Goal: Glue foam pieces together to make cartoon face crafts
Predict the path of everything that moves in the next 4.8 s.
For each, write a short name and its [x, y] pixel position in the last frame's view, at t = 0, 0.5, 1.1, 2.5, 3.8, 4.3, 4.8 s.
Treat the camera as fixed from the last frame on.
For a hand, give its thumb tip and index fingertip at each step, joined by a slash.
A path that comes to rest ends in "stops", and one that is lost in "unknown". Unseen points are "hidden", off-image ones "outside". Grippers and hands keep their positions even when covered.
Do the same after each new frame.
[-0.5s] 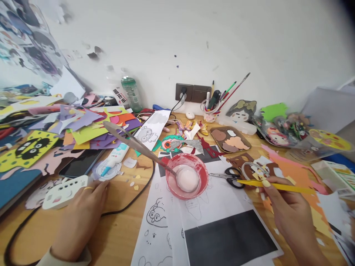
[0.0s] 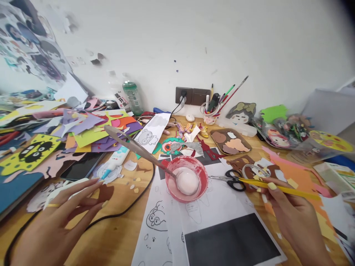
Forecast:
yellow tweezers: [277, 188] [286, 213] [261, 234] [276, 213] [285, 195] [224, 166] [220, 166]
small brown foam piece: [105, 194] [185, 223] [188, 232] [209, 215] [224, 185] [186, 170] [185, 173]
long-handled metal spoon: [149, 156] [149, 156] [149, 156] [149, 156] hidden [110, 180] [110, 180]
left hand: [96, 201]/[101, 184] [189, 229]/[180, 235] [187, 237]/[189, 237] [134, 168]/[127, 154] unknown
right hand: [267, 184]/[263, 178] [268, 203]/[266, 195] [241, 224]/[242, 213] [261, 200]/[265, 195] [271, 184]/[279, 180] [212, 162]/[213, 156] [210, 162]/[210, 157]

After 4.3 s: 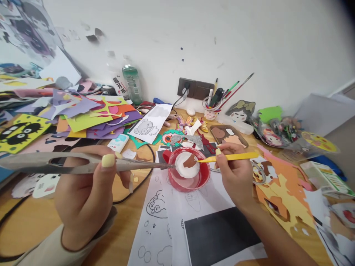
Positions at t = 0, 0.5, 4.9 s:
yellow tweezers: [230, 157] [225, 158] [213, 171]
right hand: [218, 153]/[219, 148] [215, 154]/[215, 150] [204, 164]/[198, 163]

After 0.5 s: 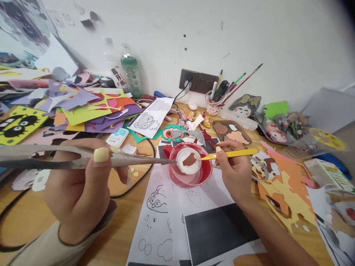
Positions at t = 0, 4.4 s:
yellow tweezers: [229, 154] [215, 168]
right hand: [218, 150]/[218, 145] [207, 160]/[200, 159]

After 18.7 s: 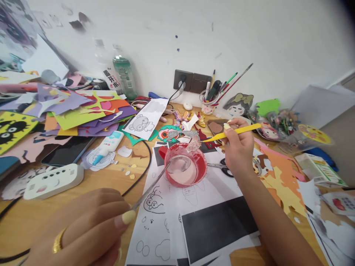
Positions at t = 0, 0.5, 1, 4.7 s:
yellow tweezers: [233, 132] [221, 201] [196, 207] [223, 176]
small brown foam piece: [194, 145] [190, 153] [186, 164] [185, 165]
long-handled metal spoon: hidden hidden [144, 198] [178, 218]
right hand: [226, 128]/[230, 124] [203, 178]/[205, 186] [186, 204]/[190, 210] [208, 167]/[208, 164]

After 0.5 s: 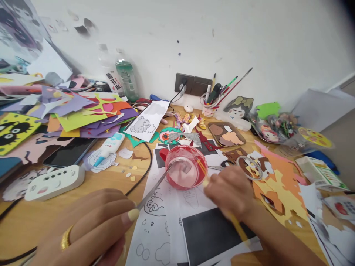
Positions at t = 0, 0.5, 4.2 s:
yellow tweezers: [223, 203] [198, 209] [225, 179]
small brown foam piece: [191, 156] [187, 166] [187, 167]
long-handled metal spoon: hidden [147, 200] [180, 220]
right hand: [205, 180]/[206, 189] [188, 207]/[192, 213] [210, 169]/[209, 167]

